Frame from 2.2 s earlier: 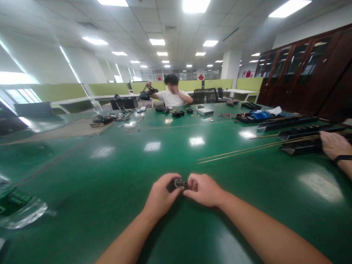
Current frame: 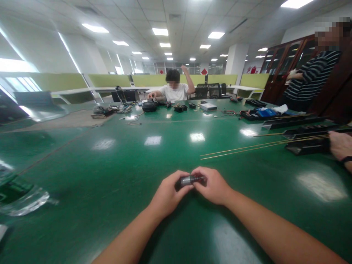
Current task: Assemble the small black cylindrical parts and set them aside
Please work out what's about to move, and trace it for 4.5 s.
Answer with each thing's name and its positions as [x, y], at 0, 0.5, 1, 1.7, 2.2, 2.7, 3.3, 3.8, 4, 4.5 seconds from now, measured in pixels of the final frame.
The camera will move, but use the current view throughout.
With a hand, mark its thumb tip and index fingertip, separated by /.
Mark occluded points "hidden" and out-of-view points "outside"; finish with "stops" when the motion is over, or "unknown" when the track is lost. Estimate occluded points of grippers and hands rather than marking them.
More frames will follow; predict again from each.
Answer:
small black and silver cylindrical part with shaft: [188, 180] [187, 180] [188, 181] [187, 180] [186, 180] [185, 179] [184, 176] [183, 176] [183, 176] [179, 173]
left hand: [191, 186]/[191, 179] [190, 185]/[190, 176] [191, 186]/[191, 178] [190, 185]/[189, 176] [189, 185]/[189, 175] [189, 184]/[189, 175] [187, 181]/[187, 173] [187, 180]/[187, 172] [186, 180]/[186, 172] [184, 175]/[181, 169]
right hand: [196, 184]/[191, 178] [195, 184]/[191, 180] [195, 184]/[192, 182] [195, 184]/[192, 182] [195, 182]/[193, 181] [195, 181]/[194, 181] [196, 179]/[195, 179] [196, 178]/[195, 178] [197, 178]/[196, 178] [201, 167]/[201, 174]

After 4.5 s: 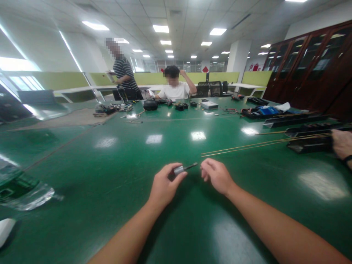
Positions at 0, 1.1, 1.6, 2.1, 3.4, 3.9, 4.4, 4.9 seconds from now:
small black and silver cylindrical part with shaft: [180, 170] [158, 168] [119, 202] outside outside [83, 226] [116, 195] [185, 177]
left hand: [184, 172]/[182, 167] [163, 175]/[155, 161] unknown
right hand: [201, 164]/[202, 171] [200, 164]/[203, 176] [196, 168]/[199, 179] [191, 177]/[193, 185] [190, 180]/[195, 189] [189, 181]/[194, 188] [190, 182]/[191, 186] [199, 186]/[205, 187]

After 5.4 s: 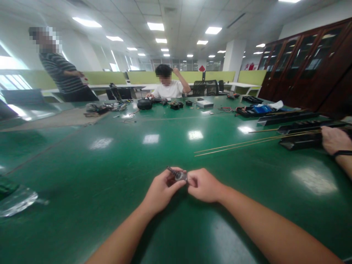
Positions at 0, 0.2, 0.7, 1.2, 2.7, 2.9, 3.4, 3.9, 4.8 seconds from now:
right hand: [191, 188]/[196, 188] [191, 188]/[196, 188] [192, 187]/[194, 188] [192, 181]/[189, 175] [186, 184]/[183, 181] stops

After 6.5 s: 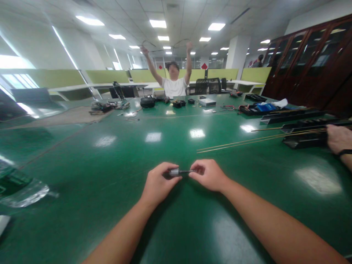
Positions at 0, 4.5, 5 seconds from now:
right hand: [191, 175]/[191, 174] [186, 187]/[185, 180] [190, 180]/[187, 175]

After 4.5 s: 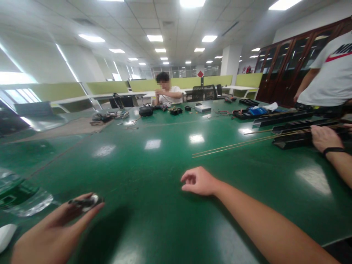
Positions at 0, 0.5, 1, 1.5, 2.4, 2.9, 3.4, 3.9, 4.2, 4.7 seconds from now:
small black and silver cylindrical part with shaft: hidden [169, 172] [174, 175] [176, 175] stops
right hand: [182, 190]/[181, 184] [187, 184]/[184, 179] [186, 181]/[183, 170] [186, 181]/[183, 173] [186, 178]/[183, 175] [187, 179]/[183, 173] [187, 179]/[182, 176] stops

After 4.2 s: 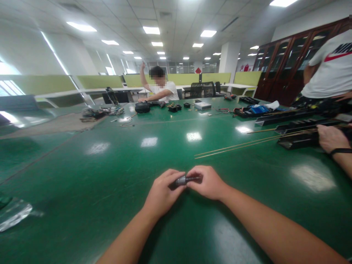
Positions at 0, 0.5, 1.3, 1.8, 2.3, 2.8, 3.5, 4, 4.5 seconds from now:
small black and silver cylindrical part with shaft: [181, 180] [181, 180] [180, 180] [178, 179] [176, 178] [169, 173] [135, 174] [100, 212] outside
left hand: [185, 184]/[187, 176] [184, 184]/[187, 175] [182, 183]/[185, 174] [181, 183]/[183, 173] [179, 181]/[181, 172] [174, 177]/[174, 169] [145, 179]/[138, 174] unknown
right hand: [190, 184]/[186, 180] [190, 183]/[187, 180] [190, 183]/[188, 179] [189, 182]/[188, 178] [190, 180]/[189, 177] [191, 178]/[190, 175] [189, 178]/[189, 175] [188, 175]/[188, 175] [186, 182]/[186, 179]

